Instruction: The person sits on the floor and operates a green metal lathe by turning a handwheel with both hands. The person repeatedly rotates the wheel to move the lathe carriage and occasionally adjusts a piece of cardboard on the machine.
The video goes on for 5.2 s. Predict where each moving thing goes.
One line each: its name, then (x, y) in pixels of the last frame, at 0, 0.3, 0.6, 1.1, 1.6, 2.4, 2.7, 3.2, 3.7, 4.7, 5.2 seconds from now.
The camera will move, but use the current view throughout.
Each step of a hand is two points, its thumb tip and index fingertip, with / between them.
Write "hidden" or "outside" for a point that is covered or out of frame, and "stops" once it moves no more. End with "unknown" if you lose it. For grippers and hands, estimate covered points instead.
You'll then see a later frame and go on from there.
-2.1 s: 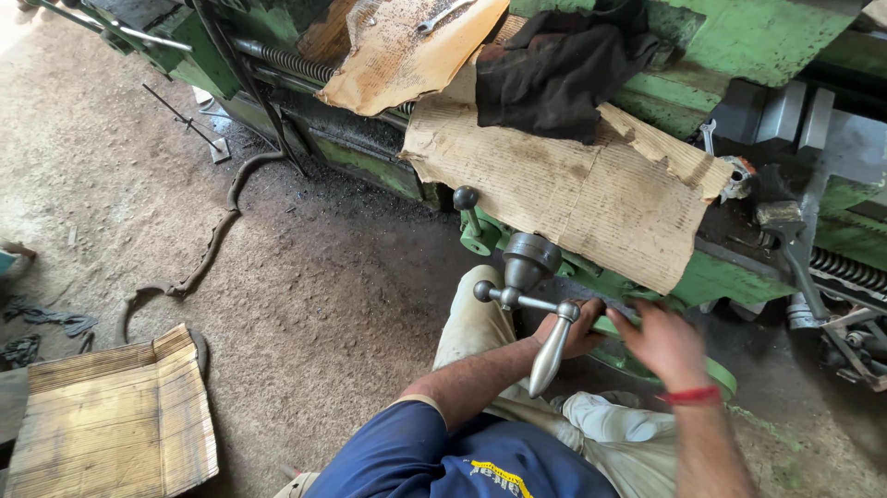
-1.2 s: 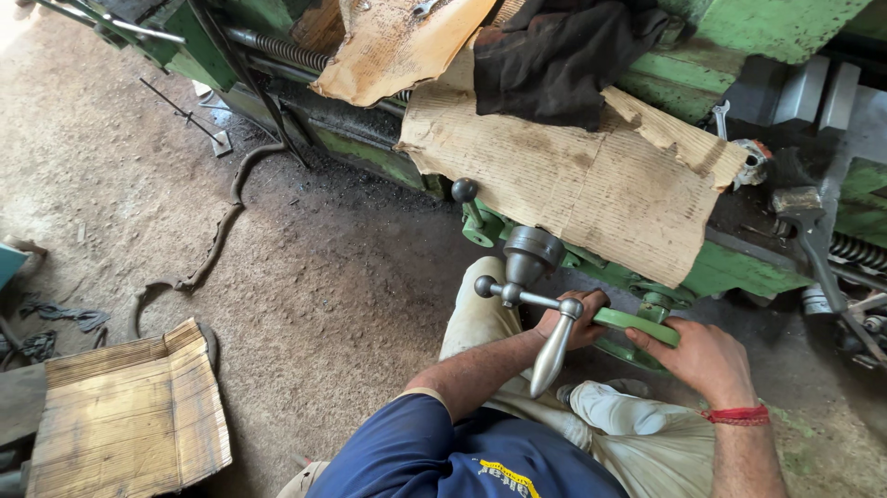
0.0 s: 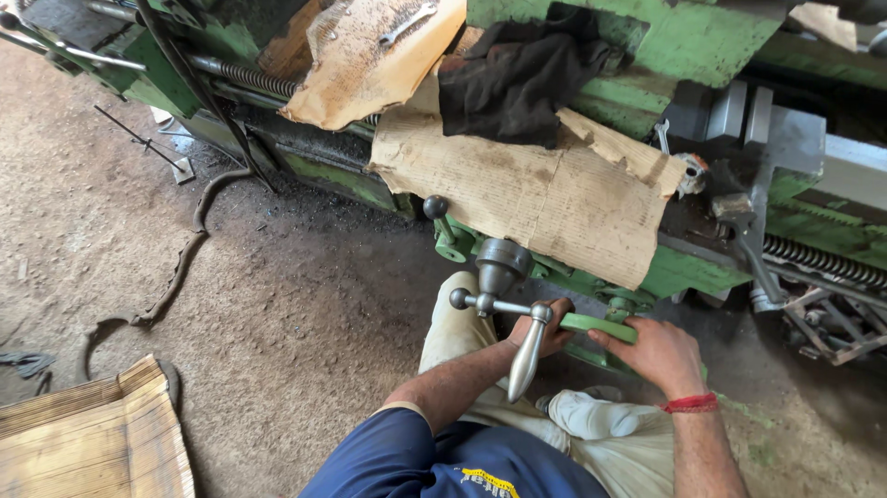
green lathe handwheel: (621, 342) (622, 345) (616, 342) (618, 345) (615, 341) (625, 347) (636, 349) (640, 351) (634, 352) stops
right hand: (591, 338)/(616, 334) (590, 338)/(620, 336) (588, 337)/(620, 335) (586, 338)/(615, 332) (584, 337)/(619, 336) (578, 335)/(616, 341) (580, 336)/(615, 340) (580, 338)/(613, 334) (575, 340)/(605, 334) (571, 339)/(603, 337) (567, 340)/(597, 335)

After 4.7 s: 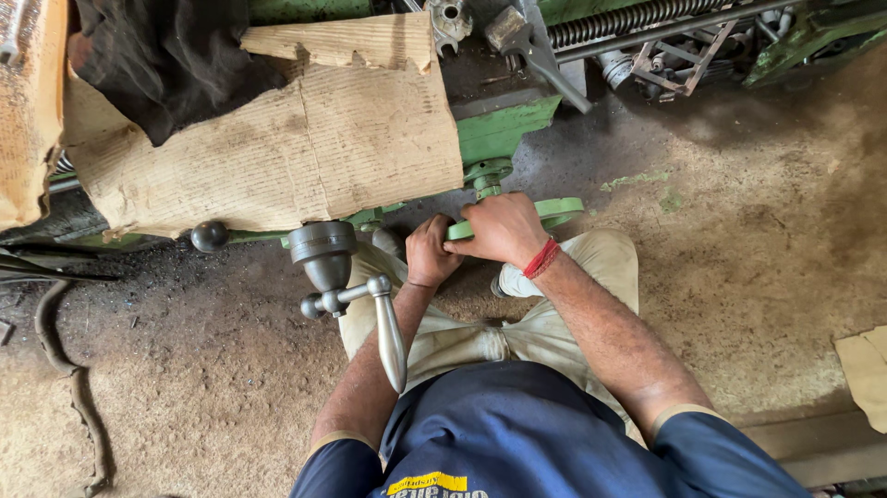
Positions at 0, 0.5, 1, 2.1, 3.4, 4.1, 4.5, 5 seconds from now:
right hand: (451, 250)/(478, 226) (449, 252)/(473, 227) (449, 252)/(471, 225) (485, 239)/(511, 197) (463, 243)/(484, 212) (464, 244)/(489, 217) (476, 242)/(500, 215) (470, 247)/(495, 221)

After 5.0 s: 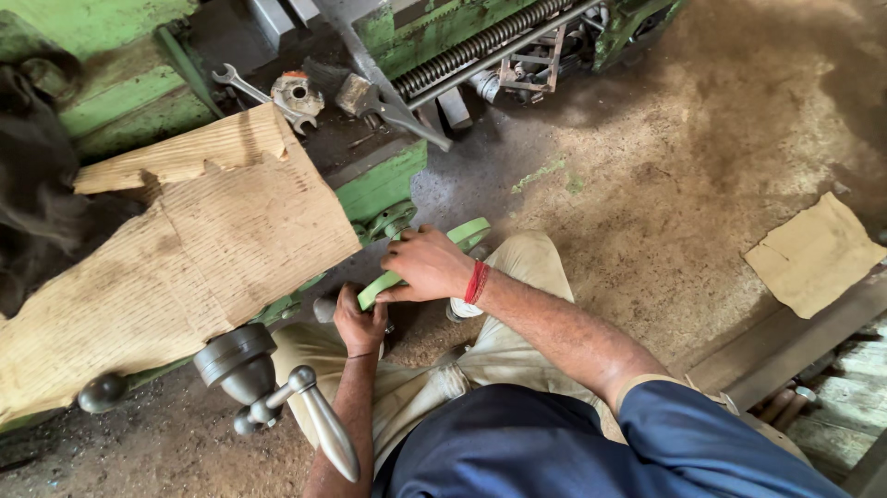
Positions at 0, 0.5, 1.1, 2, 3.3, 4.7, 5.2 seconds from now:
green lathe handwheel: (423, 264) (417, 266) (417, 264) (420, 267) (426, 272) (415, 283) (411, 279)
left hand: (381, 291)/(363, 291) (376, 297)/(357, 294) (374, 300)/(357, 294) (374, 303)/(358, 296) (389, 308)/(371, 291) stops
right hand: (384, 304)/(400, 270) (370, 312)/(389, 281) (370, 314)/(387, 284) (371, 318)/(387, 286) (368, 325)/(329, 280) (392, 311)/(403, 269) (387, 318)/(400, 278)

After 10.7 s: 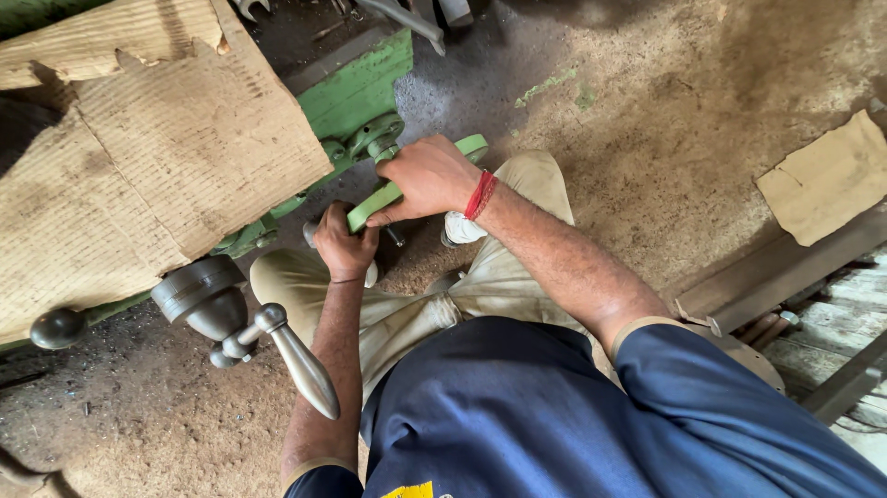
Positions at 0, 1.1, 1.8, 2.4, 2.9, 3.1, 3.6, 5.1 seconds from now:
right hand: (374, 228)/(400, 182) (369, 226)/(398, 178) (366, 228)/(393, 183) (360, 231)/(382, 183) (357, 229)/(378, 183) (359, 229)/(380, 183) (359, 234)/(385, 187) (356, 242)/(379, 196)

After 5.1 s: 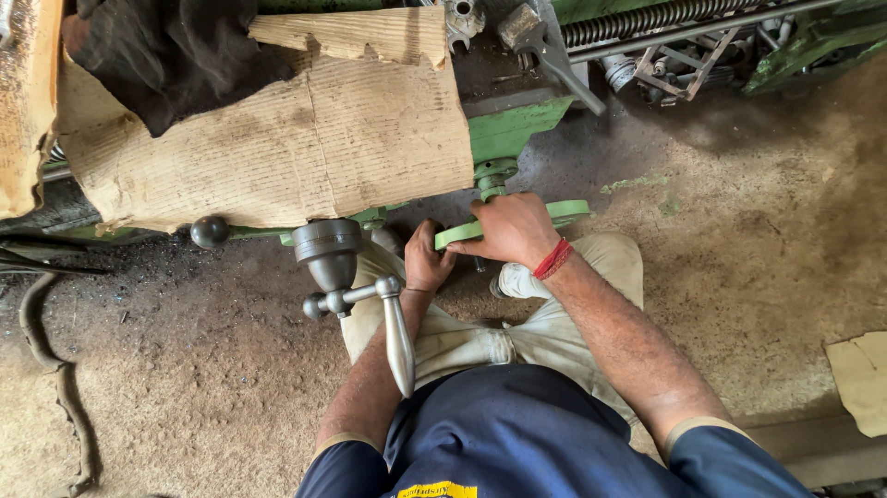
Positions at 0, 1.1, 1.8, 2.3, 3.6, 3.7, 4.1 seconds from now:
left hand: (455, 240)/(439, 229) (452, 243)/(438, 229) (451, 246)/(438, 229) (480, 262)/(450, 228) (475, 248)/(454, 227) stops
right hand: (452, 252)/(486, 222) (451, 254)/(482, 222) (449, 254)/(483, 225) (452, 234)/(459, 204) (472, 254)/(495, 226) (470, 255)/(495, 227) (474, 258)/(498, 233)

